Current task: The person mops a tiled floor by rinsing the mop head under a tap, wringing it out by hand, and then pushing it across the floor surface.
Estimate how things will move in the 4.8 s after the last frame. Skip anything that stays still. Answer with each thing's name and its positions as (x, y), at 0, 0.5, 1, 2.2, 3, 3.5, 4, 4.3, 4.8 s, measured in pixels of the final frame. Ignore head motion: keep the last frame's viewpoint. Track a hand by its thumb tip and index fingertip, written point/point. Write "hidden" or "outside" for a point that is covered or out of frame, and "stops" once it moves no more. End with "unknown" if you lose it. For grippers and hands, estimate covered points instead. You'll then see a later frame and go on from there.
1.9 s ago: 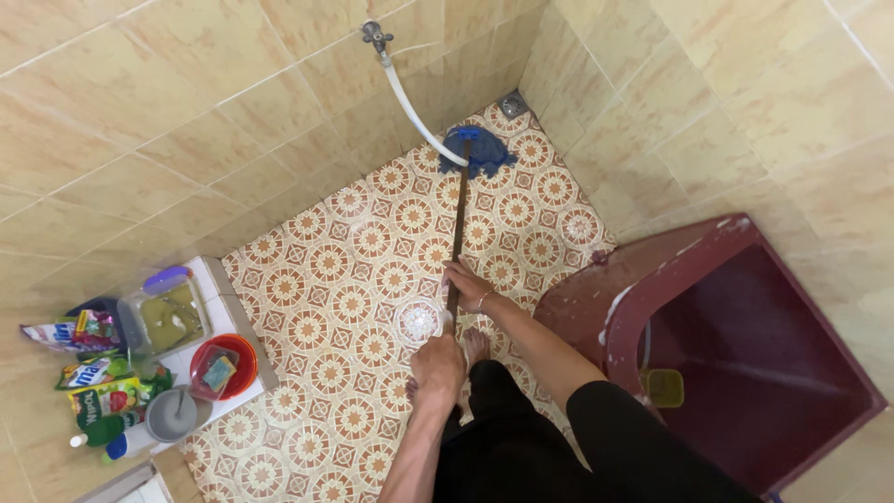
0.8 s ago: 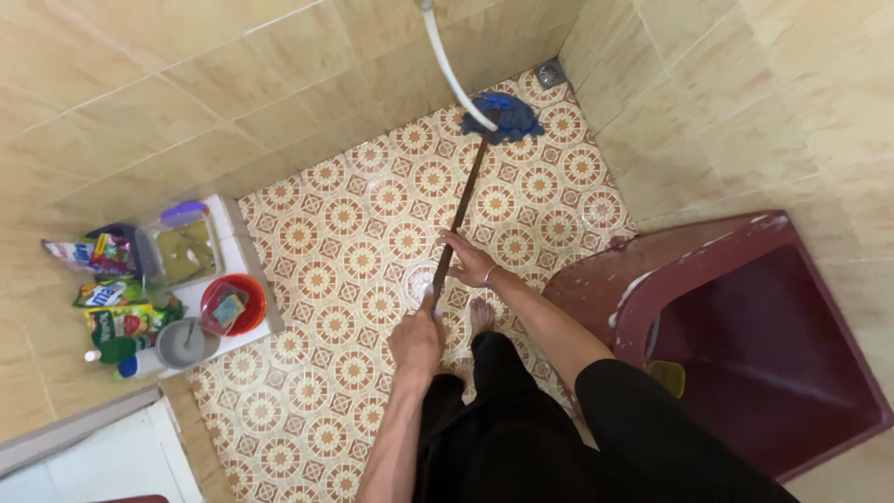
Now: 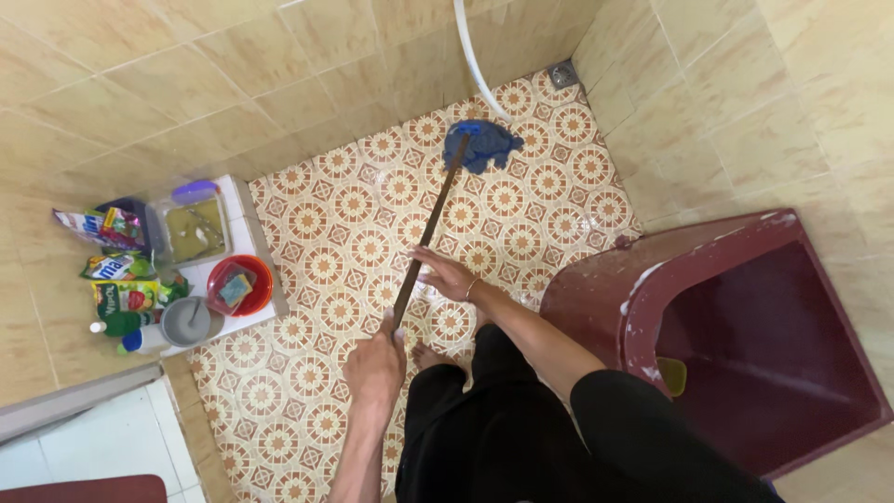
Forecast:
blue mop with wooden handle: (433, 221) (460, 200) (463, 198) (431, 223) (434, 238) (424, 250) (467, 188) (462, 178) (463, 181)
left hand: (400, 331)/(387, 312) (431, 304)/(422, 279) (432, 308)/(424, 284) (416, 336)/(402, 322) (415, 362)/(402, 342) (408, 380)/(394, 361) (461, 292)/(451, 278) (457, 271)/(449, 258) (458, 274)/(445, 268)
right hand: (419, 277)/(409, 250) (448, 259)/(440, 233) (451, 265)/(441, 239) (424, 290)/(418, 256) (436, 312)/(417, 282) (428, 330)/(411, 297) (467, 258)/(458, 230) (468, 236)/(456, 215) (460, 236)/(449, 216)

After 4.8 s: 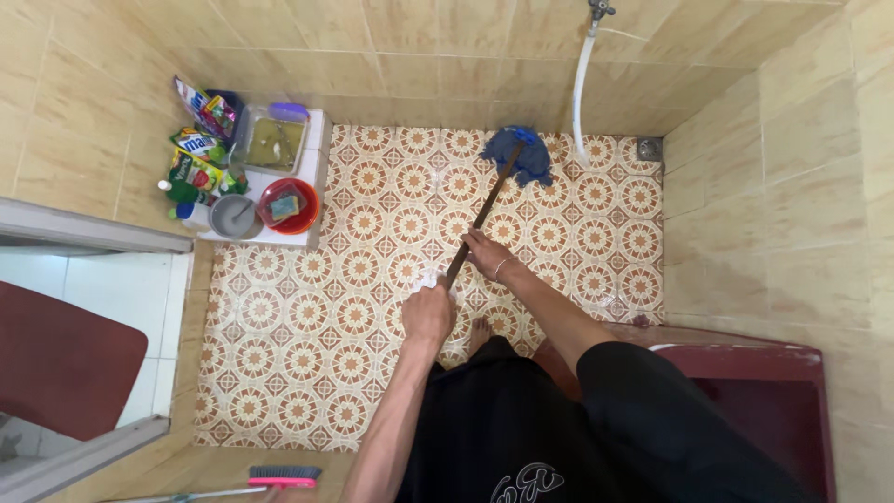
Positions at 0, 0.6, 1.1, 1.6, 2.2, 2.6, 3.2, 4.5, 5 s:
blue mop with wooden handle: (486, 208) (447, 234) (465, 230) (467, 225) (427, 271) (425, 273) (440, 246) (423, 242) (400, 257)
left hand: (448, 292)/(438, 282) (413, 341)/(402, 325) (427, 326)/(427, 310) (426, 327)/(426, 304) (387, 392)/(377, 376) (400, 393)/(393, 370) (411, 357)/(409, 329) (402, 340)/(404, 327) (383, 373)/(382, 358)
right hand: (466, 257)/(463, 235) (433, 293)/(425, 265) (452, 284)/(447, 256) (451, 283)/(449, 256) (412, 328)/(401, 294) (416, 334)/(405, 301) (437, 298)/(426, 273) (423, 276)/(414, 247) (404, 299)/(391, 274)

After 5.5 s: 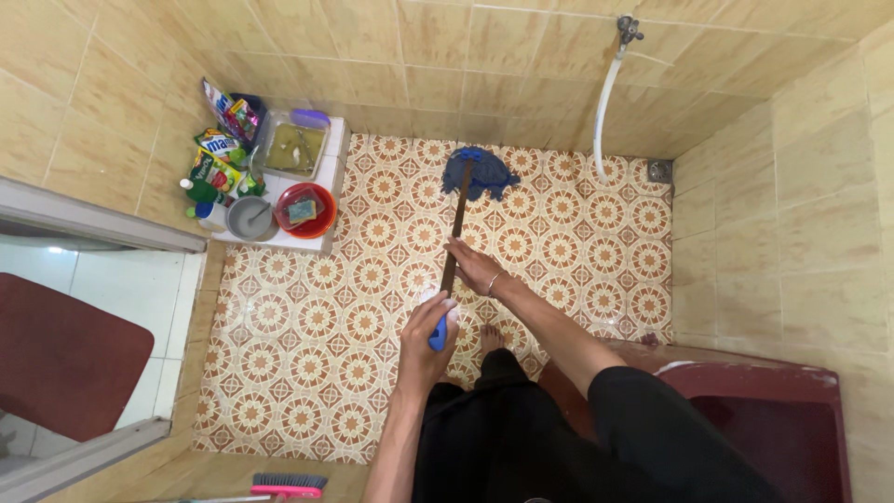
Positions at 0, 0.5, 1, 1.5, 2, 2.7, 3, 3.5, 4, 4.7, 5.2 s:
blue mop with wooden handle: (458, 221) (460, 214) (451, 213) (463, 204) (463, 209) (436, 228) (443, 220) (429, 212) (411, 222) (415, 209) (415, 207)
left hand: (453, 316)/(453, 301) (452, 312)/(454, 301) (450, 311)/(452, 298) (458, 297)/(459, 284) (464, 317)/(464, 300) (439, 334)/(434, 317) (451, 321)/(447, 305) (436, 322)/(432, 307) (416, 325)/(410, 310) (433, 311)/(426, 291) (431, 321)/(429, 302)
right hand: (455, 270)/(446, 246) (457, 272)/(448, 242) (448, 268)/(440, 238) (460, 258)/(451, 230) (458, 271)/(450, 236) (425, 283)/(424, 248) (435, 273)/(434, 240) (422, 274)/(417, 240) (404, 279)/(401, 247) (418, 265)/(412, 233) (416, 265)/(413, 235)

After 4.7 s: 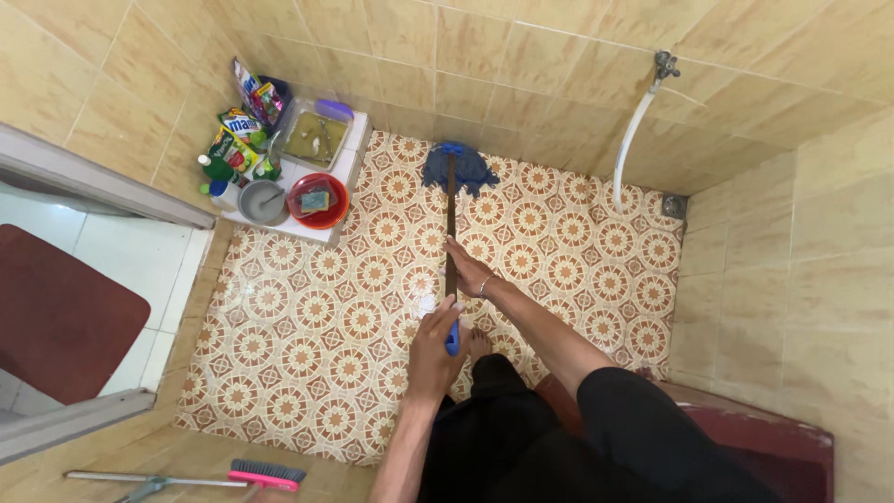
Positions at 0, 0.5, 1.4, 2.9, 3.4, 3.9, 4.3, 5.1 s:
blue mop with wooden handle: (451, 221) (452, 218) (431, 210) (420, 198) (417, 199) (419, 175) (412, 174) (404, 178)
left hand: (465, 327)/(459, 306) (461, 336)/(460, 317) (450, 314)/(445, 298) (427, 301)/(429, 293) (429, 293)/(429, 282) (436, 255)/(439, 251) (416, 258)/(418, 247) (436, 266)/(429, 251)
right hand: (443, 274)/(441, 242) (441, 274)/(441, 244) (428, 268)/(426, 238) (416, 264)/(413, 227) (416, 258)/(412, 224) (420, 227)/(417, 195) (408, 231)/(410, 197) (414, 239)/(406, 205)

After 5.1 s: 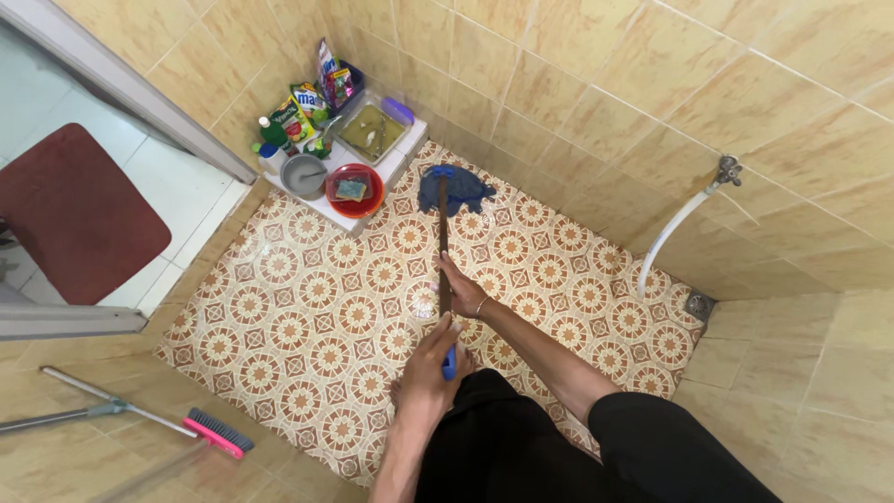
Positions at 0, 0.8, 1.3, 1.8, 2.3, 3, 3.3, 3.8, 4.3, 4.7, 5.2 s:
blue mop with wooden handle: (443, 238) (440, 221) (423, 229) (423, 219) (424, 204) (419, 252) (424, 241) (426, 231) (436, 235) (442, 245) (429, 271)
left hand: (464, 351)/(459, 331) (452, 325)/(452, 308) (436, 328)/(427, 309) (431, 326)/(428, 305) (425, 306)/(428, 287) (419, 380)/(419, 366) (418, 364)/(422, 348) (424, 342)/(426, 325) (443, 355)/(446, 343) (451, 371)/(453, 366) (426, 409)/(432, 401)
right hand: (436, 291)/(434, 255) (431, 273)/(431, 241) (416, 283)/(413, 250) (416, 273)/(417, 245) (420, 259)/(417, 229) (406, 305)/(411, 274) (409, 291)/(415, 261) (411, 275)/(416, 246) (427, 289)/(429, 256) (437, 303)/(434, 270) (426, 331)/(417, 293)

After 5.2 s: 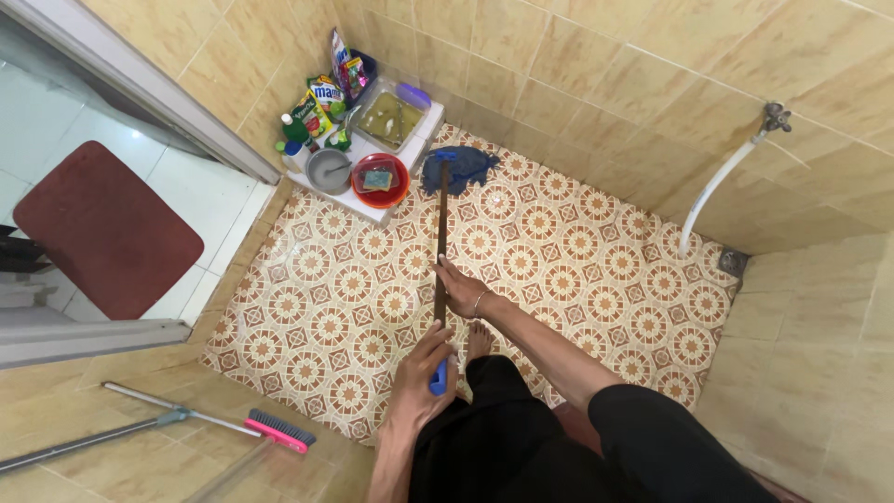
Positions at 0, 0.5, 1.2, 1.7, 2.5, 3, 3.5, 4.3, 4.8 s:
blue mop with wooden handle: (443, 235) (445, 224) (443, 200) (443, 205) (432, 219) (438, 214) (438, 210) (399, 232) (393, 226)
left hand: (450, 361)/(455, 353) (461, 340)/(464, 334) (458, 306)/(465, 303) (465, 315)/(462, 318) (442, 333)/(442, 326) (439, 326)/(443, 319) (435, 331)/(436, 325) (373, 359)/(376, 351) (362, 355)/(369, 347)
right hand: (447, 299)/(436, 263) (443, 283)/(441, 249) (440, 260)/(439, 228) (441, 268)/(438, 236) (433, 282)/(424, 248) (431, 277)/(427, 240) (429, 273)/(425, 240) (391, 287)/(387, 250) (385, 273)/(378, 241)

